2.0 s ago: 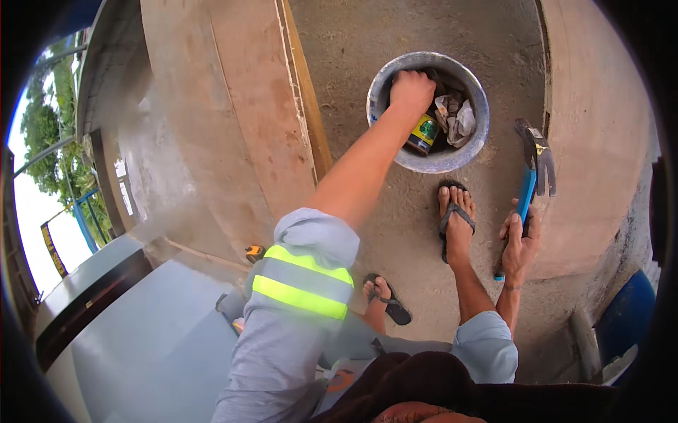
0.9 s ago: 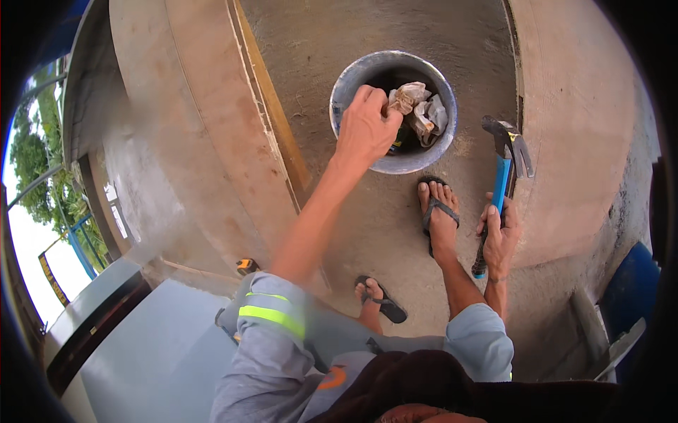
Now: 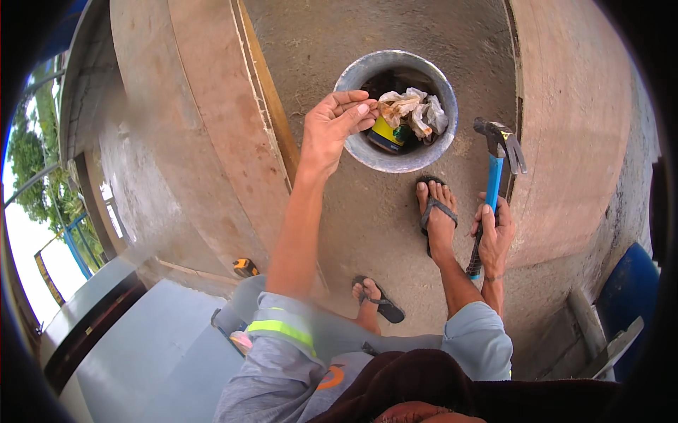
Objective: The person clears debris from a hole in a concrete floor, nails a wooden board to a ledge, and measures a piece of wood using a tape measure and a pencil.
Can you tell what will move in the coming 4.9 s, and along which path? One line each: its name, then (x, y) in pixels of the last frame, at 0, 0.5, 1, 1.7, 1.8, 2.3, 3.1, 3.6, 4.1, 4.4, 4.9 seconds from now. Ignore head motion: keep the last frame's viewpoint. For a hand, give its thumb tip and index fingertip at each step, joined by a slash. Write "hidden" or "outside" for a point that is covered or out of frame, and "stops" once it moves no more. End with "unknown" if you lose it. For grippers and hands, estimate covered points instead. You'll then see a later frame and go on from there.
claw hammer with blue handle: (495, 178) (496, 181) (491, 192) (340, 170) (331, 176) (239, 179) (203, 196) (204, 193) (216, 184) (204, 204) (196, 191)
small nail: (375, 105) (358, 135) (367, 205) (277, 183) (266, 180) (214, 169) (213, 154) (211, 154) (206, 162) hidden hidden
long plywood panel with nailed strips: (207, 122) (207, 122) (207, 122) (207, 122) (207, 122) (207, 122) (207, 122) (207, 122) (207, 122) (207, 122) (226, 186)
left hand: (366, 106)/(363, 95) (361, 145)/(356, 129) (359, 209)/(362, 194) (245, 192)/(246, 180) (227, 192)/(230, 180) (213, 163)/(209, 159) (217, 156)/(214, 154) (218, 158)/(215, 157) (216, 170)/(211, 167) (290, 201)/(302, 183) (281, 193)/(297, 169)
right hand: (486, 204)/(482, 197) (487, 203)/(482, 195) (476, 212)/(477, 194) (349, 214)/(348, 192) (339, 216)/(338, 195) (266, 216)/(248, 176) (240, 210)/(197, 198) (243, 205)/(196, 198) (253, 198)/(210, 185) (237, 222)/(195, 209) (236, 210)/(191, 196)

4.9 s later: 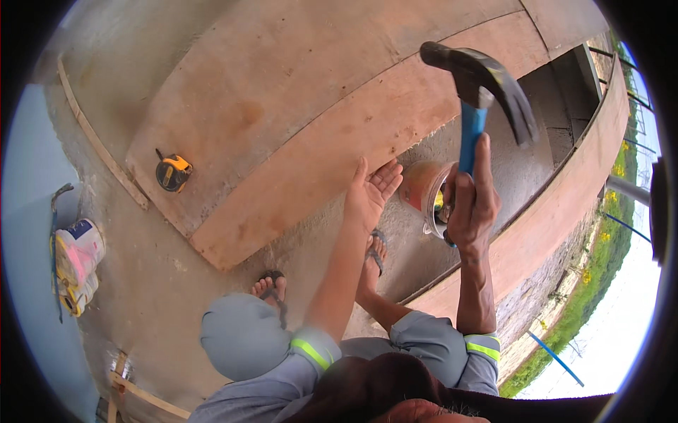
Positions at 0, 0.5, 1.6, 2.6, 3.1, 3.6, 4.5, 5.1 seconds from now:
claw hammer with blue handle: (471, 132) (467, 114) (433, 105) (414, 90) (438, 79) (423, 83) (457, 268) (432, 287)
long plywood panel with nailed strips: (344, 95) (337, 97) (331, 100) (332, 100) (338, 90) (347, 84) (443, 18) (443, 18)
left hand: (359, 154)/(381, 154) (359, 157)/(378, 158) (299, 191)/(306, 180) (297, 191)/(305, 178) (302, 202)/(313, 187) (306, 201)/(316, 188) (386, 111)/(382, 69) (459, 89)/(462, 47)
right hand: (460, 170)/(471, 130) (459, 158)/(467, 118) (445, 142)/(450, 105) (430, 134)/(430, 95) (454, 144)/(457, 99) (442, 152)/(450, 107) (451, 283)/(457, 281) (419, 294)/(439, 296)

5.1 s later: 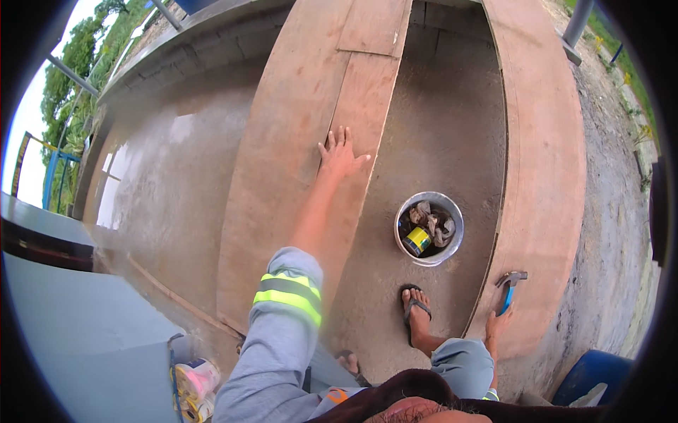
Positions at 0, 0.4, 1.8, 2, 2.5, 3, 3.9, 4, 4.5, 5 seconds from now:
yellow and black tape measure: (242, 351) (242, 351) (249, 346) (250, 358) (207, 392) (185, 382) hidden hidden hidden hidden
long plywood panel with nailed strips: (312, 122) (312, 122) (312, 122) (312, 122) (312, 122) (312, 122) (296, 194) (300, 184) (333, 157) (333, 157)
left hand: (368, 155)/(346, 126) (344, 171)/(322, 149) (257, 350)/(241, 342) (259, 359)/(242, 355) (206, 392)/(209, 392) (192, 377)/(191, 383) (279, 251)/(269, 234) (329, 240)/(312, 208) (352, 226)/(339, 189) (348, 233)/(338, 191)
right hand: (494, 313)/(513, 302) (524, 289)/(546, 280) (382, 246)/(379, 234) (387, 247)/(382, 234) (388, 247)/(381, 235) (383, 241)/(384, 226) (322, 290)/(326, 284) (323, 290)/(326, 284) (371, 281)/(368, 278) (510, 318)/(491, 329)

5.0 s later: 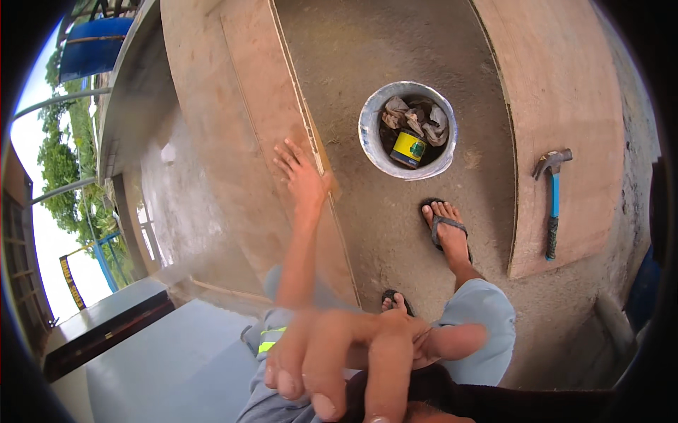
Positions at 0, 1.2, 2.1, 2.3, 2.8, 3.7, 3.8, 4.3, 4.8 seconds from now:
long plywood panel with nailed strips: (244, 122) (244, 122) (266, 122) (264, 120) (277, 148) (44, 181) (47, 190) (54, 254) (59, 294)
left hand: (329, 174)/(287, 141) (329, 173)/(296, 142) (322, 296)/(328, 293) (322, 296)/(333, 293) (338, 337)/(355, 330) outside outside outside outside
right hand: (489, 363)/(388, 421) (320, 327)/(286, 305) (333, 227)/(344, 217) (332, 221)/(341, 211) (320, 240)/(335, 232) (64, 356)/(70, 339) (64, 355)/(67, 335) (41, 233)/(37, 235) (41, 249)/(40, 253)

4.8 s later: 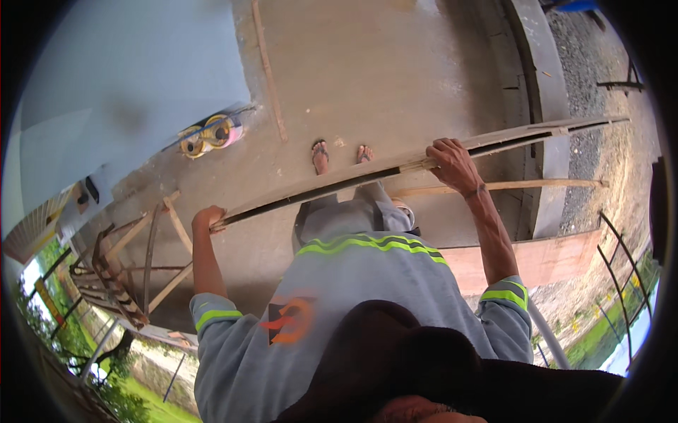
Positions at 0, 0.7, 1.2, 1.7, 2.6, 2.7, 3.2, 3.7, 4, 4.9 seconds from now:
long plywood panel with nailed strips: (397, 167) (393, 165) (433, 166) (449, 163) (427, 163) (431, 160) (454, 159) (466, 168) (463, 190) (448, 298)
left hand: (225, 214)/(224, 225) (219, 209)/(221, 220) (220, 203)/(219, 217) (218, 199)/(217, 213) (216, 197)/(215, 211) (212, 196)/(210, 210) (213, 195)/(212, 205) (225, 191)/(225, 207) (228, 195)/(228, 209) (260, 222)/(259, 228)
right hand: (433, 166)/(433, 155) (429, 173)/(419, 160) (436, 174)/(434, 156) (374, 191)/(371, 159) (428, 183)/(459, 164) (391, 185)/(402, 159) (455, 173)/(486, 166) (389, 203)/(407, 194) (377, 208)/(392, 197) (339, 294)/(341, 290)

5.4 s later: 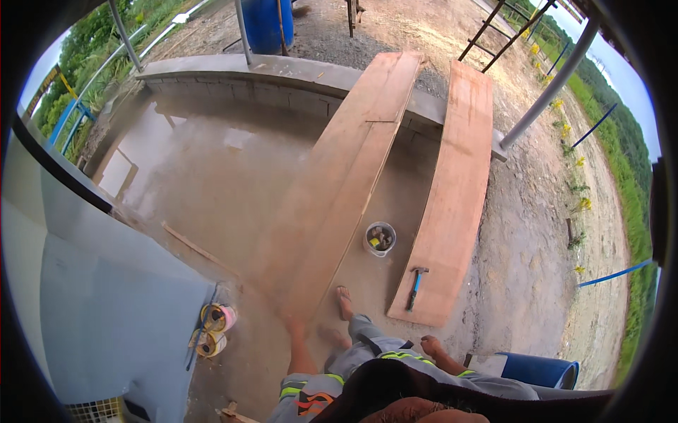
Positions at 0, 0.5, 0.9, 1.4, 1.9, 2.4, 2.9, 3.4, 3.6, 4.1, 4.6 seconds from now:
long plywood panel with nailed strips: (341, 180) (331, 203) (330, 230) (336, 225) stops
left hand: (288, 314)/(299, 319) (296, 323)/(305, 328) (308, 321)/(315, 326) (310, 312)/(316, 315) (319, 325)/(321, 334) (323, 313)/(325, 320) (348, 319)/(346, 322) (359, 336)/(354, 340) (333, 382)/(323, 381) outside outside
right hand: (421, 343)/(421, 339) (450, 369)/(452, 367) (462, 368)/(462, 368) (450, 381)/(452, 382) (426, 395)/(428, 396) (410, 397)/(412, 400) (423, 360)/(422, 364) (442, 308)/(441, 306) (401, 296)/(399, 294) (316, 366)/(311, 365) outside

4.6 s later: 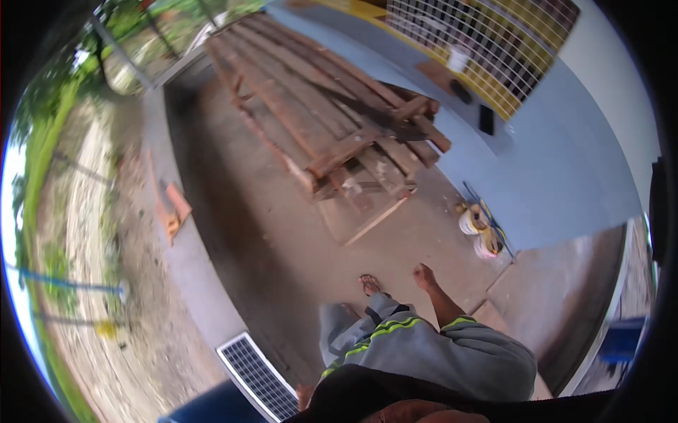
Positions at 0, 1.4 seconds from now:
left hand: (296, 354)/(301, 357) (416, 312)/(414, 312)
right hand: (413, 272)/(416, 274) outside

